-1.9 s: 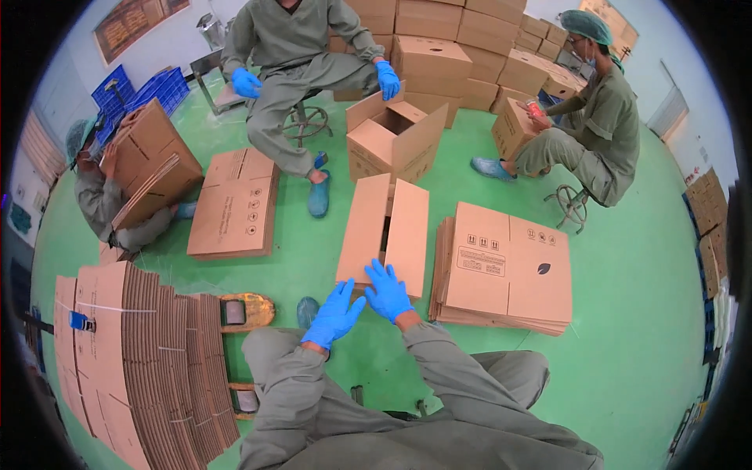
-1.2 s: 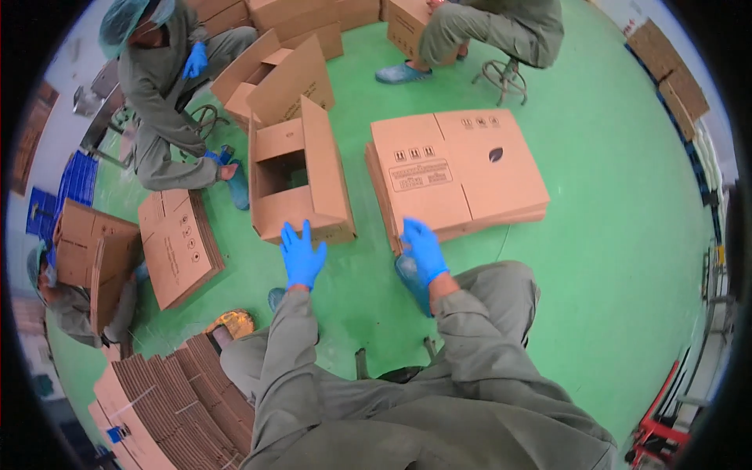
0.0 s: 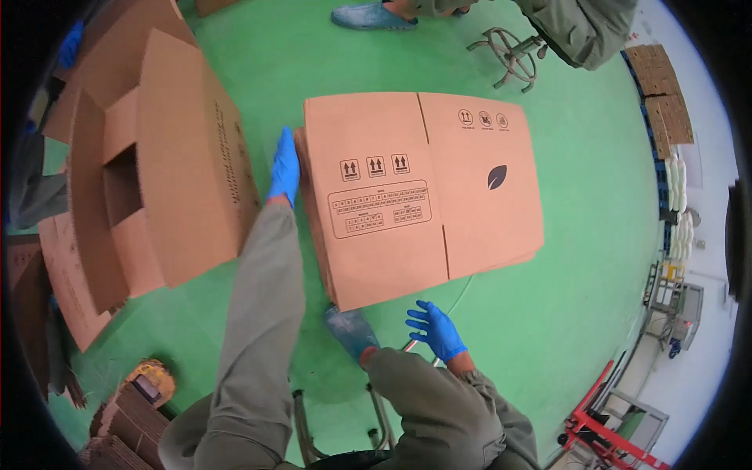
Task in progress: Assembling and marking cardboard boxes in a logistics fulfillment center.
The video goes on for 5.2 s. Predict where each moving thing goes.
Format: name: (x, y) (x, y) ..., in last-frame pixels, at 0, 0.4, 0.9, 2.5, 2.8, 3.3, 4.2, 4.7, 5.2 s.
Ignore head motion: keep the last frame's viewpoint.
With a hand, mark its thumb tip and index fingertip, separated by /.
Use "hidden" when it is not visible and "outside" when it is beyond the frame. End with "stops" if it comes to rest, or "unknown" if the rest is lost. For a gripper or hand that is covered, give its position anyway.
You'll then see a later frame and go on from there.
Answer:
stack of flattened cardboard boxes: (421, 194) (424, 192) (423, 208) (489, 307) (499, 340) (508, 405) stops
brown cardboard box: hidden hidden hidden hidden hidden (507, 366) hidden (319, 412) (334, 377)
left hand: (289, 132)/(288, 135) (311, 133)/(306, 132) (298, 192)/(301, 188) (414, 271)/(412, 267) (397, 301)/(398, 301) (269, 377)/(280, 363) unknown
right hand: (430, 306)/(419, 304) (438, 309)/(420, 307) (465, 290)/(452, 288) (509, 367)/(526, 359) (488, 385)/(510, 377) (463, 398)/(483, 379) (593, 444)/(599, 420) (328, 458)/(333, 421) (362, 436)/(363, 401)

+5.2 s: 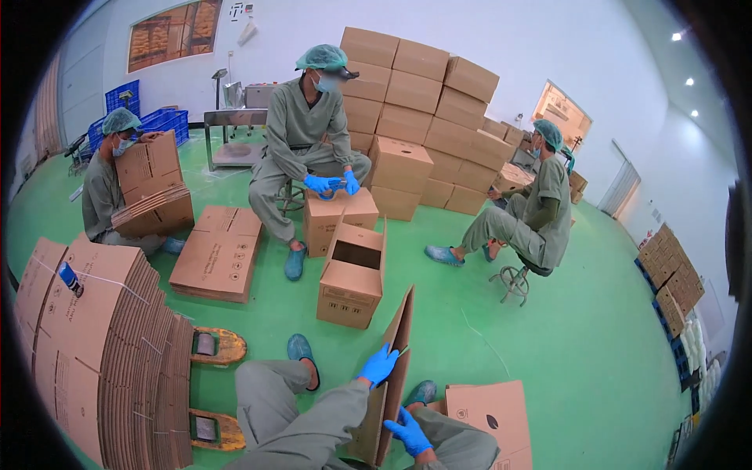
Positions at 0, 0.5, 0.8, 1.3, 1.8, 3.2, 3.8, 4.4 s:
brown cardboard box: (388, 376) (387, 378) (370, 385) (360, 384) (359, 394) (408, 334) (447, 277) (447, 277)
left hand: (392, 351)/(385, 340) (359, 416)/(356, 392) (386, 436)/(372, 434) (381, 414)/(376, 399) (378, 419)/(369, 372) (407, 375)/(401, 348) (347, 400)/(338, 379) (350, 412)/(348, 393)
right hand: (386, 422)/(394, 405) (432, 382)/(437, 367) (425, 387)/(427, 368) (418, 394)/(423, 379) (411, 393)/(418, 378) (409, 356)/(411, 338) (467, 444)/(487, 431) outside/(471, 460)

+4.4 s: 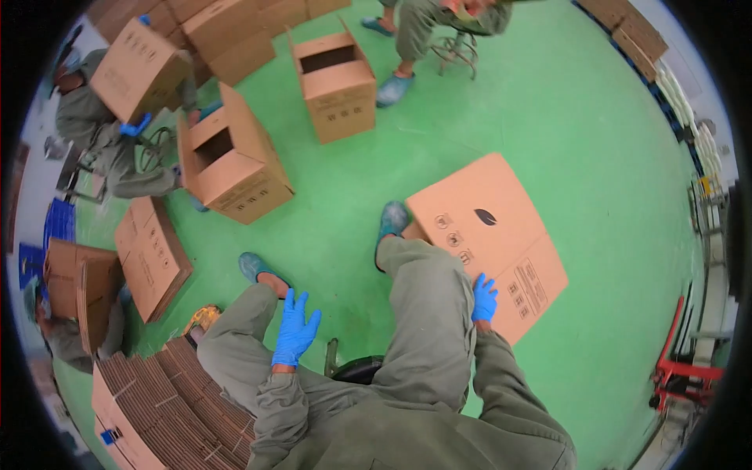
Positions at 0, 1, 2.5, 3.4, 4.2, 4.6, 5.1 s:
brown cardboard box: (491, 241) (270, 93) (308, 246) (317, 267) (320, 276) (334, 266) (302, 159)
left hand: (317, 313)/(303, 293) (207, 300)/(191, 251) (363, 318)/(349, 312) (320, 248)/(277, 222) (300, 268)/(284, 241) (321, 251)/(308, 228) (310, 276)/(292, 238)
right hand: (477, 296)/(487, 274) (436, 135)/(443, 115) (353, 229)/(349, 206) (354, 232)/(323, 208) (318, 276)/(315, 255) (344, 333)/(327, 304) (303, 200)/(297, 169)

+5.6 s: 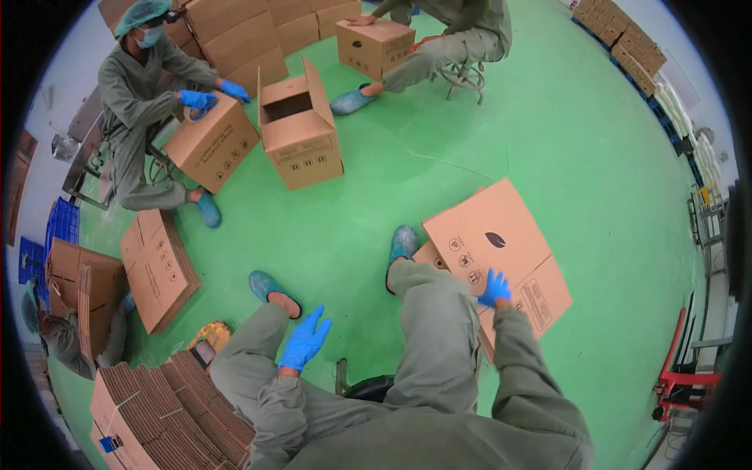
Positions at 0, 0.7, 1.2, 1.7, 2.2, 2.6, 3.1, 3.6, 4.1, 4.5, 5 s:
brown cardboard box: (499, 258) (523, 235) hidden (230, 419) (258, 336) (261, 340) (282, 313) (277, 312) (275, 337) (272, 326) (277, 328)
left hand: (328, 324)/(320, 309) (351, 318)/(347, 306) (240, 246)/(205, 199) (336, 291)/(321, 273) (341, 224)/(332, 227) (319, 238)/(309, 228) (363, 345)/(344, 327) (363, 301)/(345, 297) (331, 243)/(292, 208) (360, 310)/(332, 260) (309, 289)/(295, 259)
right hand: (473, 295)/(491, 269) (535, 287)/(541, 266) (626, 177)/(622, 143) (341, 297)/(343, 259) (341, 301)/(352, 267) (355, 295)/(359, 270) (379, 224)/(381, 200) (368, 235)/(367, 213) (370, 236)/(368, 216) (356, 242)/(357, 220) (340, 275)/(342, 257)

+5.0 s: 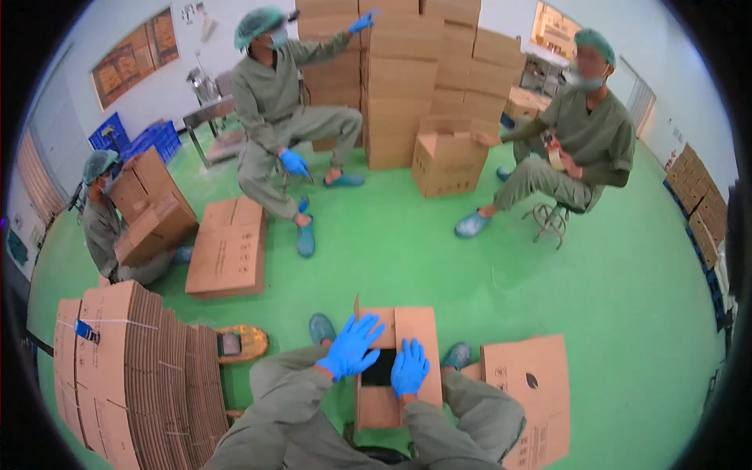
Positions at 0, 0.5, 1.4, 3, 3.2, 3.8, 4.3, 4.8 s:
brown cardboard box: (397, 364) (395, 360) (341, 198) stops
brown cardboard box: hidden hidden (530, 402) (449, 275) (427, 300) (400, 328) (404, 356) (416, 347)
left hand: (378, 352)/(381, 324) (411, 356)/(415, 333) (383, 386)/(377, 371) (375, 282)/(352, 258) (355, 286)/(334, 277) (407, 333)/(399, 327) (420, 332)/(408, 321) (362, 393)/(363, 366)
right hand: (403, 354)/(411, 342) (392, 421)/(405, 392) (498, 388)/(517, 368) (540, 335)/(550, 295) (507, 350)/(516, 312) (389, 373)/(412, 332) (395, 384)/(410, 361) (464, 333)/(479, 308)

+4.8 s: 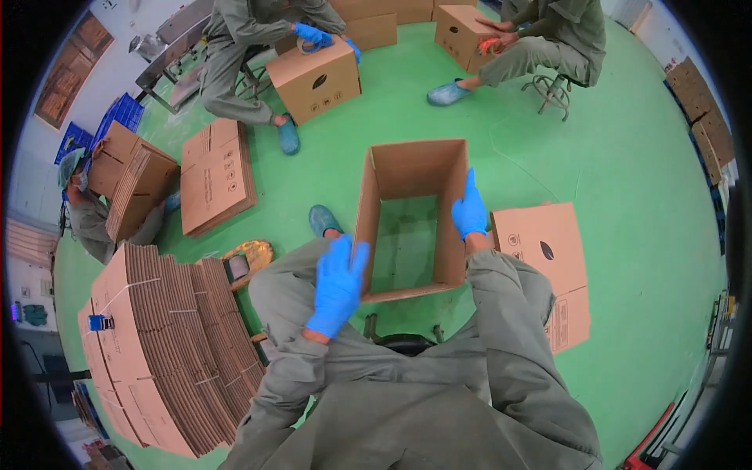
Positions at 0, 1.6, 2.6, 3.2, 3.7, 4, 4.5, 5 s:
brown cardboard box: (414, 220) (402, 233) (409, 114) (434, 82) stops
brown cardboard box: hidden hidden hidden (533, 274) (530, 277) (571, 221) (477, 43) (404, 224)
left hand: (367, 280)/(361, 248) (370, 246)/(370, 218) (425, 207)/(419, 165) (319, 231)/(311, 206) (337, 237)/(332, 216) (388, 229)/(384, 209) (372, 149)/(367, 118) (411, 241)/(400, 232)
right hand: (463, 198)/(474, 170) (404, 228)/(413, 207) (418, 153)/(429, 126) (490, 312)/(517, 294) (501, 319)/(514, 303) (605, 286)/(609, 259) (571, 140)/(586, 118) (390, 265)/(410, 227)

